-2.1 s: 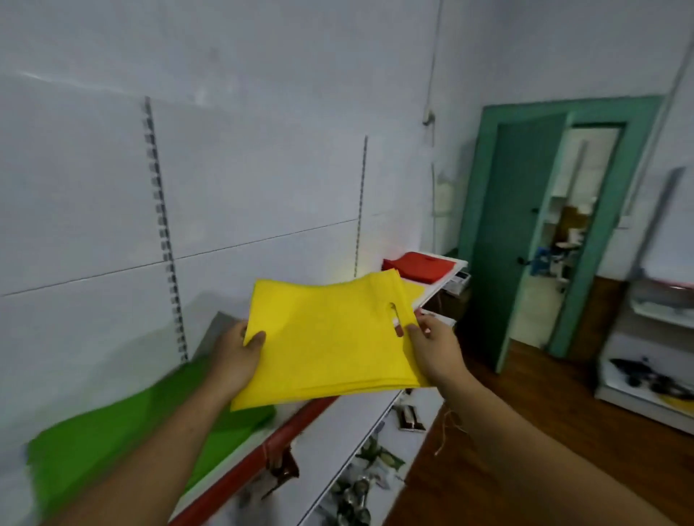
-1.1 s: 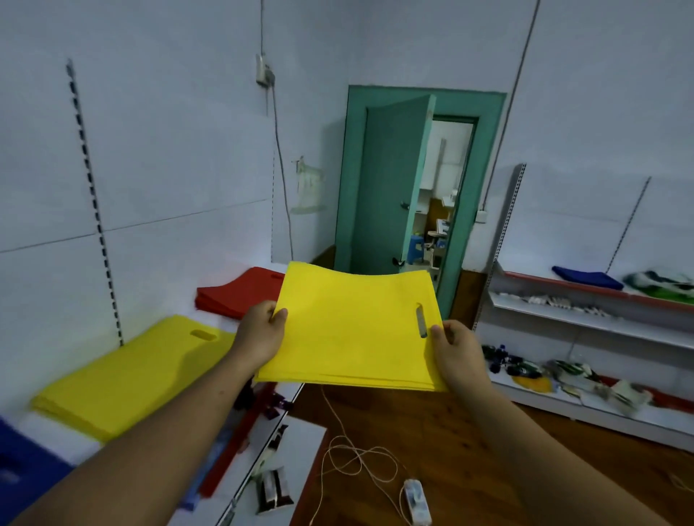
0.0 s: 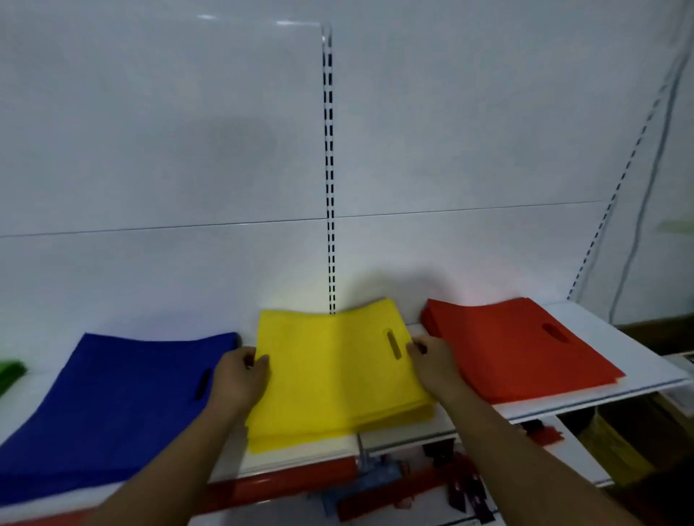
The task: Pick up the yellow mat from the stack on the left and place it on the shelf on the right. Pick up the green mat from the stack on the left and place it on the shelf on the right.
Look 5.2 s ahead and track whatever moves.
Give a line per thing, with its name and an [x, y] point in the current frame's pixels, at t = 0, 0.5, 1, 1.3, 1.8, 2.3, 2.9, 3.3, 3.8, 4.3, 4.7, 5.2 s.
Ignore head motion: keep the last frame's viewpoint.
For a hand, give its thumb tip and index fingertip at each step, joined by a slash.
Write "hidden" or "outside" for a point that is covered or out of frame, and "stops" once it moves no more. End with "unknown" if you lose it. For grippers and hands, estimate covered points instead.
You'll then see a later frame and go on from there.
left hand: [263, 358]/[261, 375] [264, 379]/[263, 389] [276, 380]/[265, 373] [268, 321]/[267, 315] [48, 381]/[47, 376] unknown
right hand: [408, 346]/[402, 351] [406, 362]/[405, 356] [410, 365]/[405, 372] [395, 317]/[390, 319] [220, 337]/[226, 330] outside outside outside outside outside outside outside

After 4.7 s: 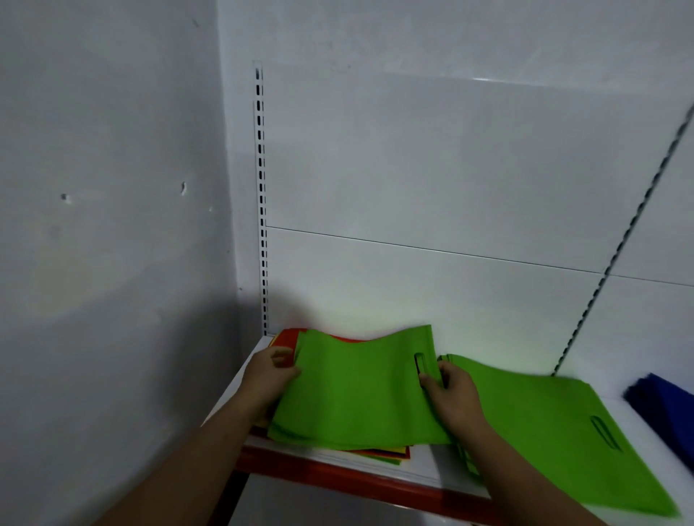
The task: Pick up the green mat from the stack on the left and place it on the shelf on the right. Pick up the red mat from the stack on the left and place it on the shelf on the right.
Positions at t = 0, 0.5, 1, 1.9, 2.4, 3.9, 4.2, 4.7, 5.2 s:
green mat bundle: [360, 388] [355, 382] [362, 360] [561, 425] [556, 428] [543, 432] stops
red mat bundle: [287, 338] [287, 338] [287, 338] [287, 338] [287, 338] [343, 387] stops
left hand: [298, 376]/[293, 357] [290, 367]/[298, 354] [287, 361]/[296, 330] [474, 409]/[482, 405] [461, 410]/[448, 397] [276, 395]/[268, 393] [285, 389]/[277, 382] [282, 370]/[276, 353] [296, 368]/[295, 358]
right hand: [421, 377]/[419, 373] [431, 374]/[427, 382] [445, 363]/[445, 355] [643, 436]/[638, 442] [636, 435]/[616, 431] [402, 391]/[409, 398] [398, 395]/[409, 397] [408, 386]/[413, 378] [418, 381]/[418, 375]

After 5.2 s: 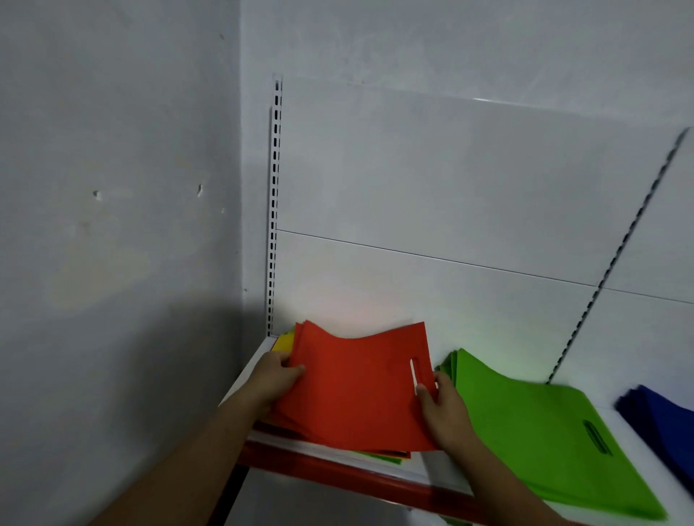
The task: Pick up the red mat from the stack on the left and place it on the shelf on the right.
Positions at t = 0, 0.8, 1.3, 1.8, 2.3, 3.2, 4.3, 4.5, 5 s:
red mat bundle: [352, 388] [689, 459] outside hidden hidden outside outside outside outside
left hand: [303, 367]/[301, 358] [573, 406]/[582, 395] outside outside outside outside outside outside outside
right hand: [420, 383]/[420, 378] outside unknown

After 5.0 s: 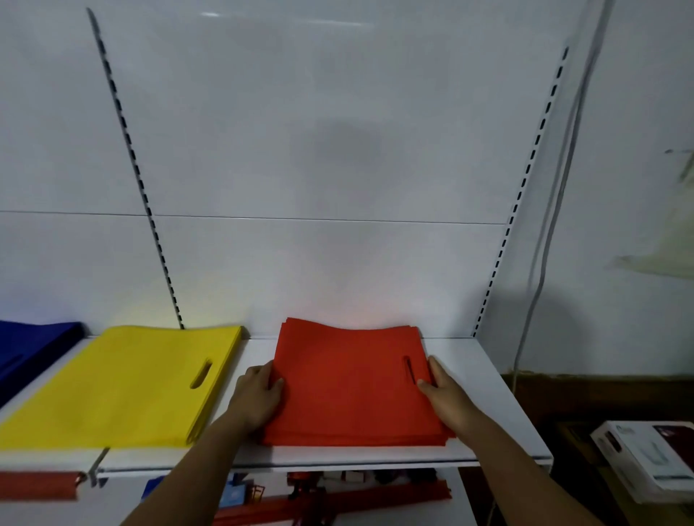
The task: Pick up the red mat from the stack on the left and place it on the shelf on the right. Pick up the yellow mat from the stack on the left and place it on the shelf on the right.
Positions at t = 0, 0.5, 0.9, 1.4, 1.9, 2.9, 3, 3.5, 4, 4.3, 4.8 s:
red mat bundle: [352, 383] [370, 362] stops
left hand: [280, 377]/[277, 363] [266, 329]/[256, 308] outside unknown
right hand: [420, 376]/[426, 353] [388, 327]/[397, 306] [163, 352]/[184, 322] outside unknown

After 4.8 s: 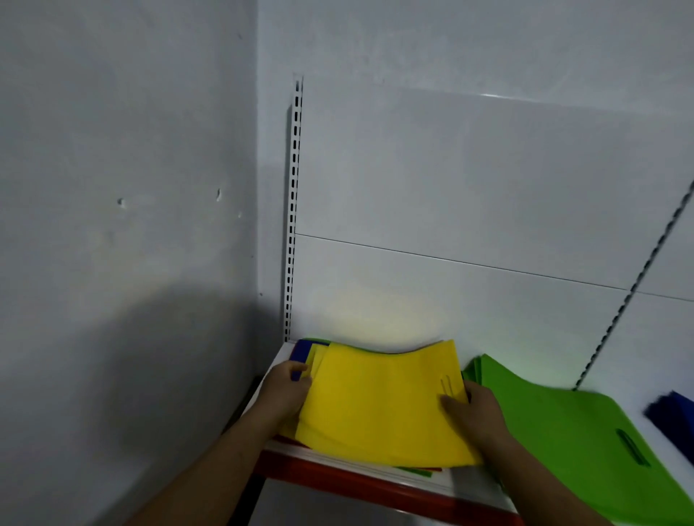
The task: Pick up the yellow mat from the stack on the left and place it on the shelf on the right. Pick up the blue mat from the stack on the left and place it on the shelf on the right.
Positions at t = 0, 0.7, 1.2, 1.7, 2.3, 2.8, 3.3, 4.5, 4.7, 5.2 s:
yellow mat bundle: [380, 403] [380, 382] [389, 367] [602, 424] outside hidden outside outside outside outside
left hand: [310, 378]/[307, 365] [311, 360]/[316, 353] [318, 359]/[321, 330] [509, 383]/[519, 356] outside outside outside outside outside outside
right hand: [444, 398]/[443, 395] [453, 378]/[449, 387] [467, 371]/[466, 365] outside unknown

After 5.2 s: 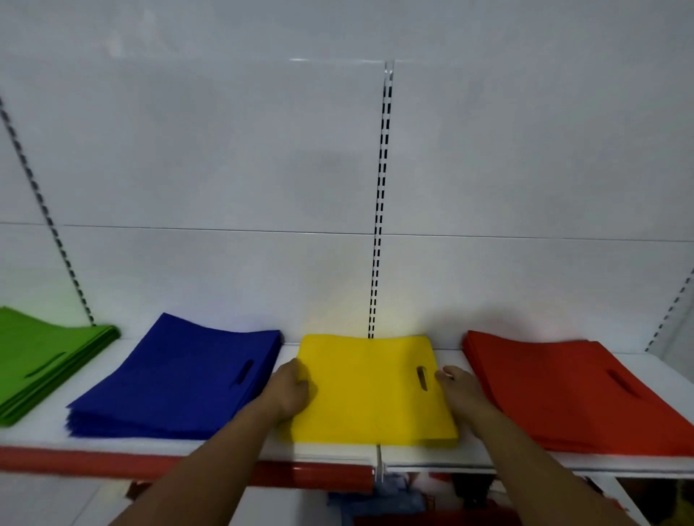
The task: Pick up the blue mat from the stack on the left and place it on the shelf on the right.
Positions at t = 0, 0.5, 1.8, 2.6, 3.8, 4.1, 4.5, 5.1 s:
yellow mat bundle: [371, 388] [350, 403] hidden hidden hidden hidden hidden hidden
left hand: [306, 381]/[302, 367] [189, 349]/[193, 327] outside outside outside outside outside outside
right hand: [438, 374]/[437, 375] [309, 335]/[318, 322] outside outside outside outside outside outside

